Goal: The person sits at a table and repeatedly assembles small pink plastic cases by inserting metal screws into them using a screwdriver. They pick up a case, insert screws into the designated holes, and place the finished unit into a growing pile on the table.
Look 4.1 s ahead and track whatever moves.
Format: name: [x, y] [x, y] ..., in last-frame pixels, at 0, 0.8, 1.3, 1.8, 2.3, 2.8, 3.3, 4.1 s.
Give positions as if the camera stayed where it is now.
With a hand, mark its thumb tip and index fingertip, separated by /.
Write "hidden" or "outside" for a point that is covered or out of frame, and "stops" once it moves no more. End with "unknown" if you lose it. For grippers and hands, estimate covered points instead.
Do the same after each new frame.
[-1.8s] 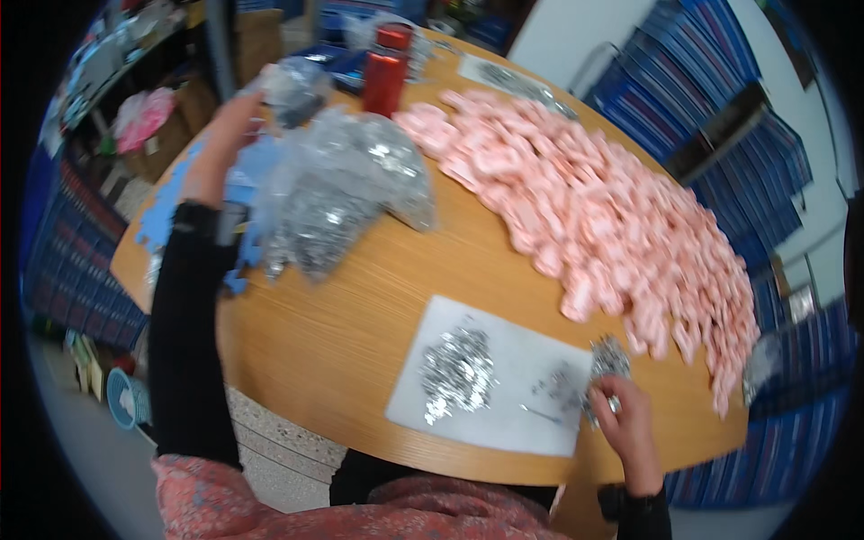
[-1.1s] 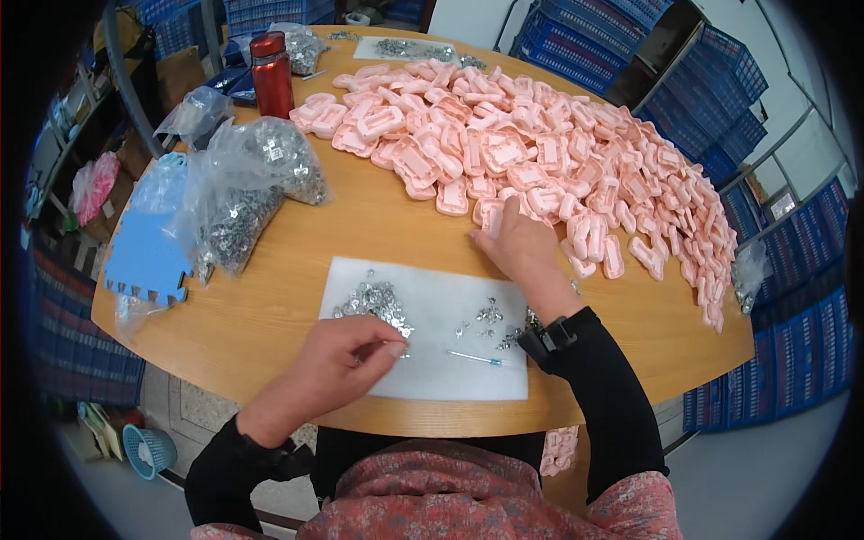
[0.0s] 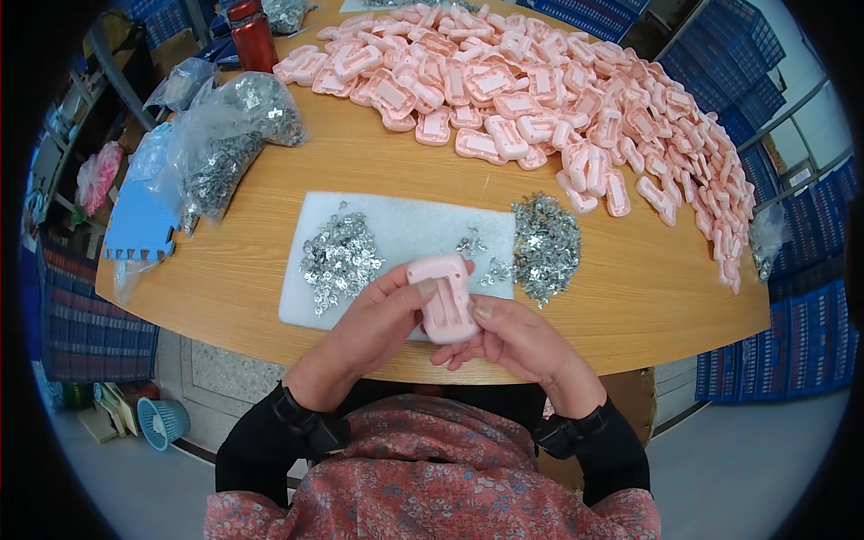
pink plastic case: [444, 298] [389, 302] [388, 295] [384, 294] [417, 282] [420, 291] [436, 280] [472, 282]
small metal contact piece: hidden hidden [468, 283] [456, 291] [450, 302] [453, 312] hidden hidden
left hand: [431, 280]/[454, 258] [364, 259]/[419, 257] [363, 255]/[415, 252] [367, 258]/[411, 251] [444, 303]/[445, 258] [443, 313]/[449, 270] [455, 306]/[455, 266] [469, 272]/[485, 256]
right hand: [475, 304]/[440, 309] [475, 273]/[472, 264] [476, 291]/[476, 282] [469, 299]/[469, 292] [462, 310]/[467, 303] [460, 316]/[462, 314] [473, 312]/[481, 312] [511, 318]/[503, 311]

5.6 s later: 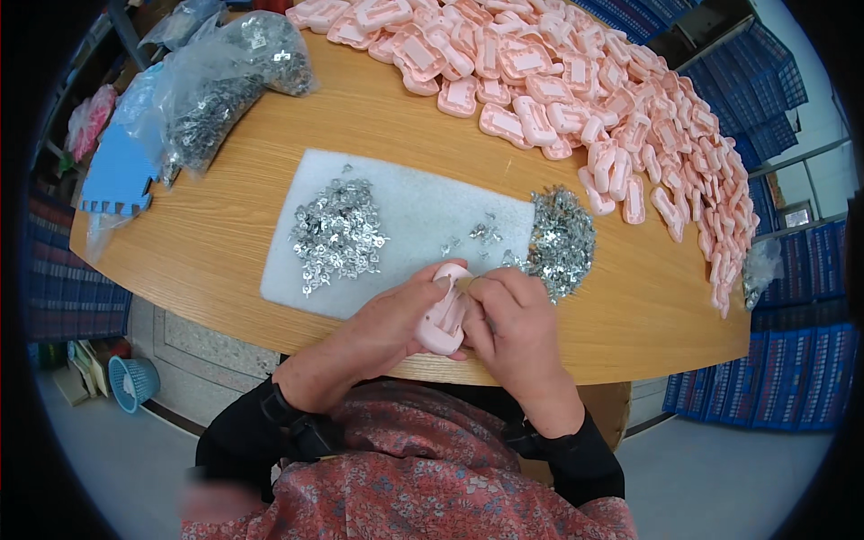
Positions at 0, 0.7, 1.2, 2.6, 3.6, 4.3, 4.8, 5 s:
pink plastic case: [444, 313] [455, 325] [420, 307] [378, 359] [398, 312] [401, 305] [427, 322] [427, 324]
small metal contact piece: hidden hidden hidden [388, 240] [413, 287] hidden hidden hidden
left hand: [441, 283]/[466, 271] [448, 312]/[467, 271] [436, 275]/[468, 281] [386, 362]/[412, 327] [382, 259]/[429, 265] [375, 248]/[428, 255] [421, 299]/[428, 266] [427, 309]/[433, 271]
right hand: [475, 306]/[478, 292] [480, 302]/[480, 291] [480, 302]/[485, 276] [399, 247]/[397, 238] [427, 292]/[439, 285] [457, 307]/[450, 277] [449, 287]/[444, 276] [446, 292]/[442, 280]

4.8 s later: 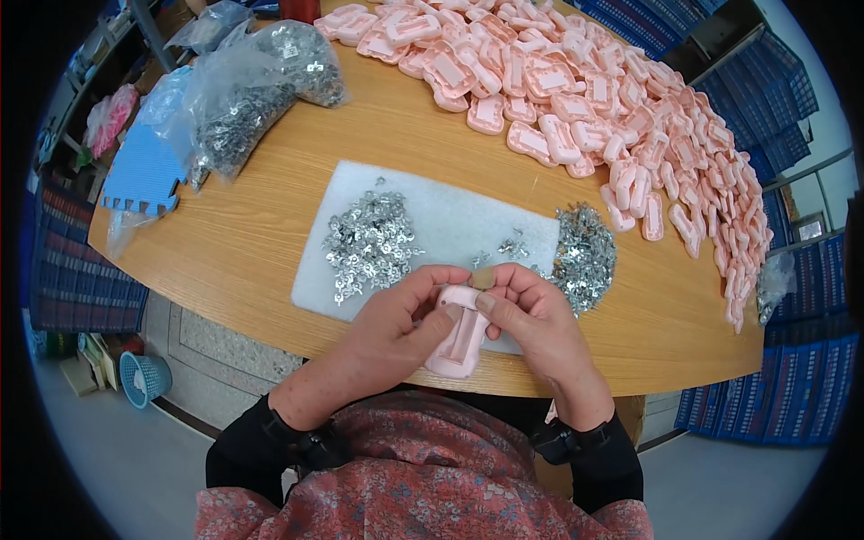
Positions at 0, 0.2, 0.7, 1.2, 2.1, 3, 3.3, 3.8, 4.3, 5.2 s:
pink plastic case: [458, 332] [457, 334] [414, 324] [417, 331] [487, 355] [436, 343] [435, 342] [485, 300] [477, 293] [470, 329]
small metal contact piece: hidden hidden hidden hidden hidden hidden [533, 287] [527, 325] [515, 314] [487, 306]
left hand: [453, 310]/[459, 278] [458, 319]/[464, 282] [435, 300]/[464, 309] [429, 293]/[465, 317] [473, 342]/[487, 292] [432, 279]/[479, 320] [431, 279]/[477, 318] [517, 322]/[522, 282] [514, 314]/[514, 267] [468, 266]/[504, 298]
right hand: [480, 299]/[475, 288] [477, 303]/[473, 291] [459, 315]/[461, 292] [474, 306]/[471, 298] [492, 379]/[493, 348] [565, 329]/[572, 323] [541, 297]/[548, 288] [534, 325]/[546, 318] [518, 325]/[526, 318] [503, 316]/[514, 307]

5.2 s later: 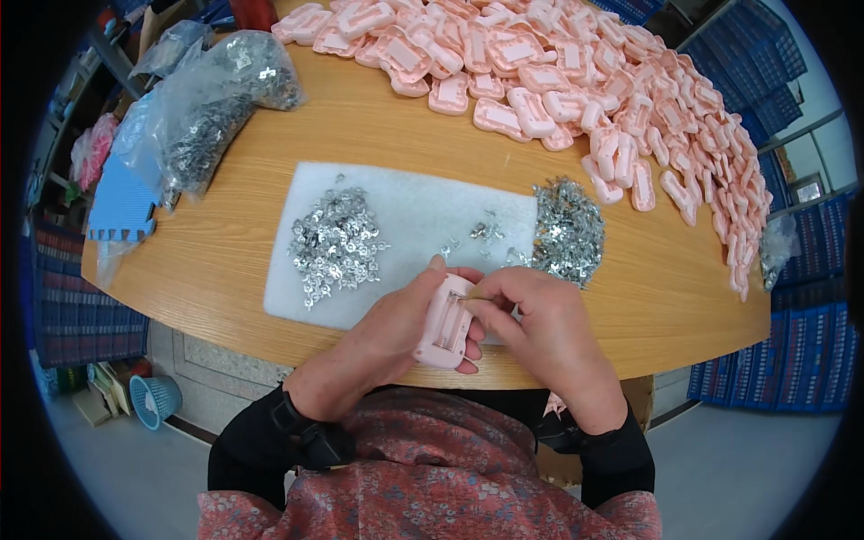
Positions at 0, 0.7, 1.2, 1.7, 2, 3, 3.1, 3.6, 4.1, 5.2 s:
pink plastic case: [447, 323] [460, 336] [412, 309] [411, 308] [402, 299] [617, 373] [611, 370] [605, 370] stops
left hand: [437, 257]/[482, 287] [454, 309]/[468, 279] [423, 278]/[461, 280] [425, 275]/[454, 276] [411, 262]/[469, 269] [597, 362]/[594, 345] [598, 364]/[592, 346] [593, 367]/[588, 352] [586, 352]/[576, 345] [585, 382]/[573, 381]
right hand: [477, 307]/[489, 296] [477, 306]/[472, 296] [490, 305]/[493, 290] [450, 331]/[455, 310] [482, 346]/[492, 320] [636, 371]/[634, 358] [630, 367]/[626, 355] stops

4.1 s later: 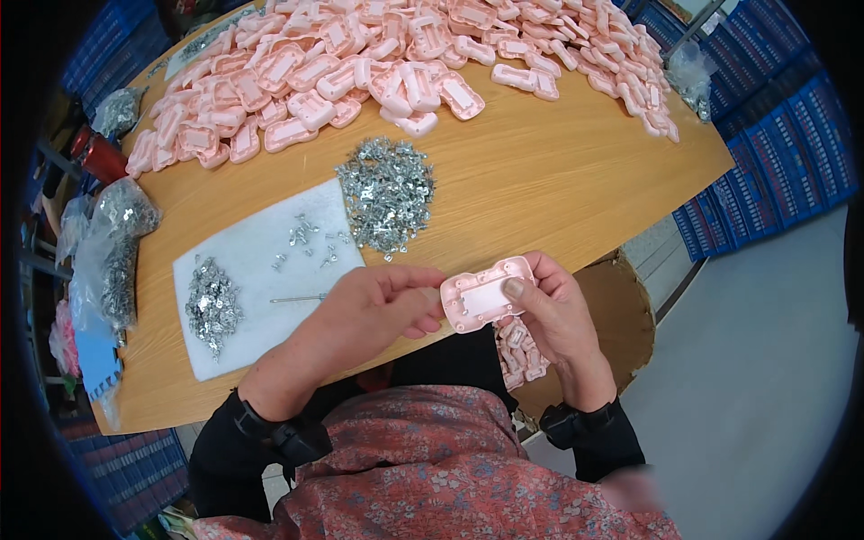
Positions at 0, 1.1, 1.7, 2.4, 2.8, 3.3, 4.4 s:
pink plastic case: [288, 134] [288, 134] [288, 134] [293, 131] [285, 140] [282, 196] [265, 337]
left hand: [431, 292]/[439, 288] [458, 322]/[461, 323] [394, 258]/[422, 296] [292, 145]/[286, 127] [278, 151]/[269, 141] [280, 212]/[290, 199] [254, 309]/[296, 298]
right hand: [511, 279]/[503, 272] [506, 282]/[498, 271] [527, 279]/[517, 272] [607, 316]/[607, 314] [577, 303]/[574, 298] [427, 261]/[430, 241] [317, 267]/[314, 259]

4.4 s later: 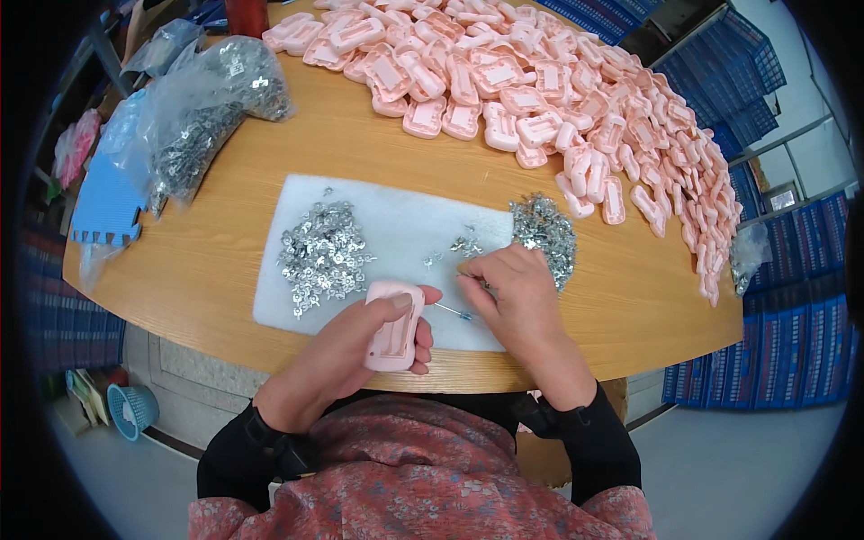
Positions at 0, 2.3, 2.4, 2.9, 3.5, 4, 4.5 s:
pink plastic case: [393, 325] [423, 339] [425, 339] [426, 344] [429, 347] [440, 348] [446, 357]
small metal contact piece: [459, 274] [433, 310] [435, 310] [440, 313] hidden hidden hidden
left hand: [401, 295]/[435, 301] [418, 280]/[459, 312] [419, 280]/[458, 313] [421, 280]/[458, 305] [426, 284]/[463, 302] [437, 327]/[448, 290] [439, 333]/[450, 307]
right hand: [468, 284]/[473, 277] [443, 316]/[454, 311] [448, 314]/[456, 303] [454, 313]/[459, 297] [447, 322]/[438, 304] [455, 319]/[448, 311] [460, 318]/[459, 314]

